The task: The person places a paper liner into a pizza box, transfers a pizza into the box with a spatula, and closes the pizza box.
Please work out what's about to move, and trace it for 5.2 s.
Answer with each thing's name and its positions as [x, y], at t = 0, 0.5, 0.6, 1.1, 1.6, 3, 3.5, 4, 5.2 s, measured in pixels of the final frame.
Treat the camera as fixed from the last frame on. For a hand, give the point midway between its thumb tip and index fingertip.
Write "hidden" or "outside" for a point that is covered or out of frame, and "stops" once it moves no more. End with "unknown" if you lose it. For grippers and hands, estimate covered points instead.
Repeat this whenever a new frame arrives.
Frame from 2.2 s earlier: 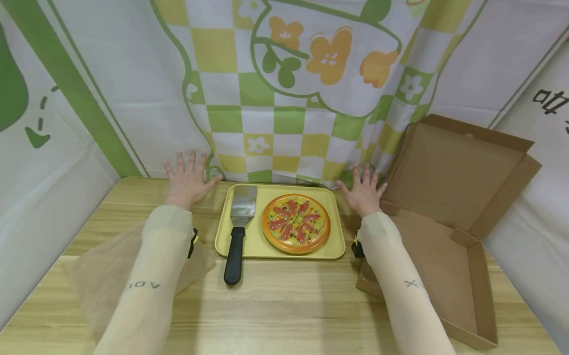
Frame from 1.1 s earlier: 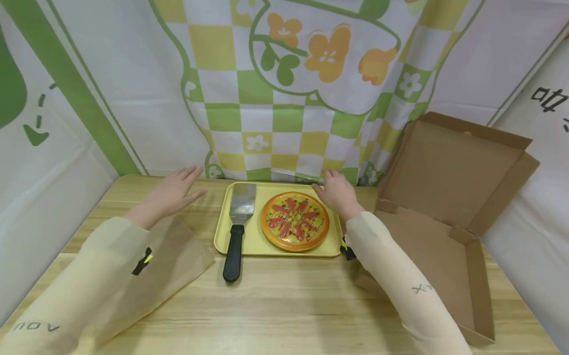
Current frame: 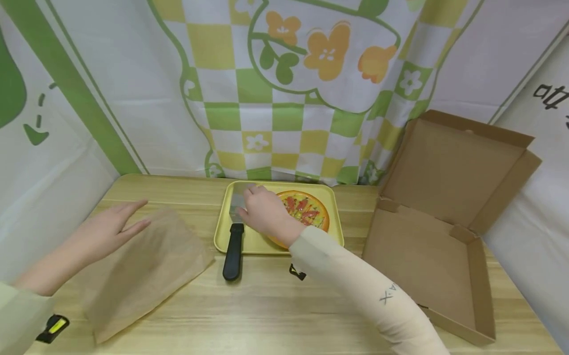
brown paper liner: [143, 266] [143, 266] [143, 266] [143, 266] [143, 266] [141, 246] [147, 240] [165, 230] [212, 209]
left hand: [144, 210] [122, 230] [119, 235] [97, 254] unknown
right hand: [236, 201] [210, 219] [207, 225] [202, 240] [200, 248] [198, 232] [205, 226] [217, 224] [259, 224]

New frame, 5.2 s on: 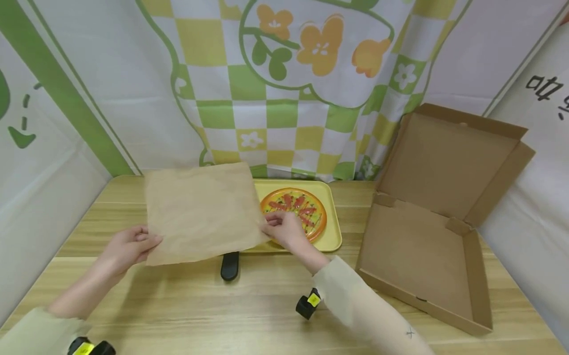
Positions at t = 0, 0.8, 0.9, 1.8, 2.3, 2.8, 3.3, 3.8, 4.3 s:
brown paper liner: [204, 212] [239, 209] [243, 209] [289, 205] [313, 203] [336, 205] [355, 207] [380, 206] [402, 212]
left hand: [157, 235] [190, 228] [195, 227] [237, 220] [257, 214] [280, 212] [295, 208] [315, 205] [336, 205]
right hand: [256, 222] [287, 224] [291, 223] [334, 223] [354, 224] [375, 228] [394, 233] [417, 237] [440, 244]

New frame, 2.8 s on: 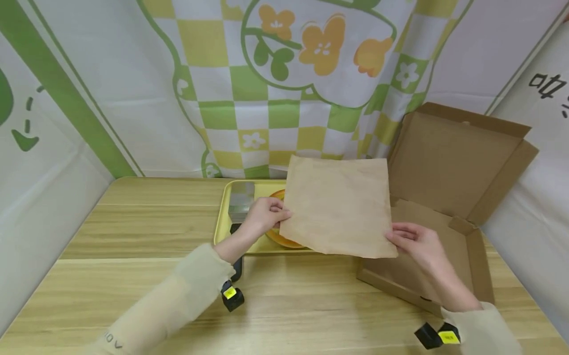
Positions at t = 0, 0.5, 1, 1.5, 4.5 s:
brown paper liner: [339, 205] [358, 207] [383, 206] [405, 211] [420, 251]
left hand: [283, 212] [298, 208] [317, 205] [338, 205] [371, 248]
right hand: [378, 228] [398, 232] [420, 236] [444, 243] [416, 255]

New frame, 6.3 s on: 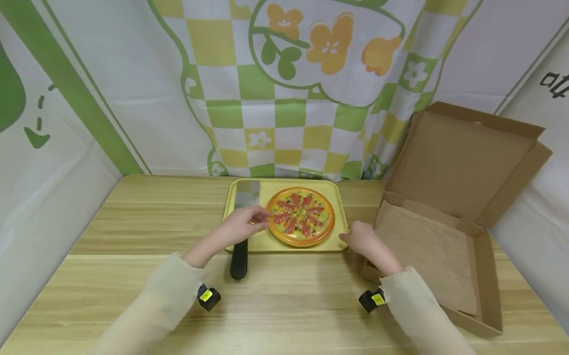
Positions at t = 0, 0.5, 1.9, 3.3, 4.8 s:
metal spatula with black handle: [241, 246] [241, 246] [252, 223] [221, 221] [226, 233]
left hand: [262, 219] [242, 217] [241, 233] [208, 232] [212, 244]

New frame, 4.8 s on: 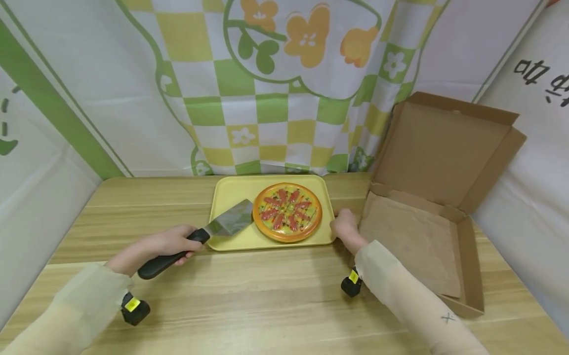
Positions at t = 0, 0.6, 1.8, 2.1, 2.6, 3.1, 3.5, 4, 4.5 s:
metal spatula with black handle: [204, 234] [219, 234] [254, 230] [254, 232] [254, 235] [252, 229] [255, 224] [270, 217] [294, 212]
toy pizza: [287, 211] [292, 211] [300, 210] [300, 210] [299, 209] [297, 199] [299, 193] [322, 186] [347, 185]
left hand: [198, 245] [208, 246] [243, 242] [245, 243] [245, 246] [244, 241] [246, 238] [263, 231] [285, 226]

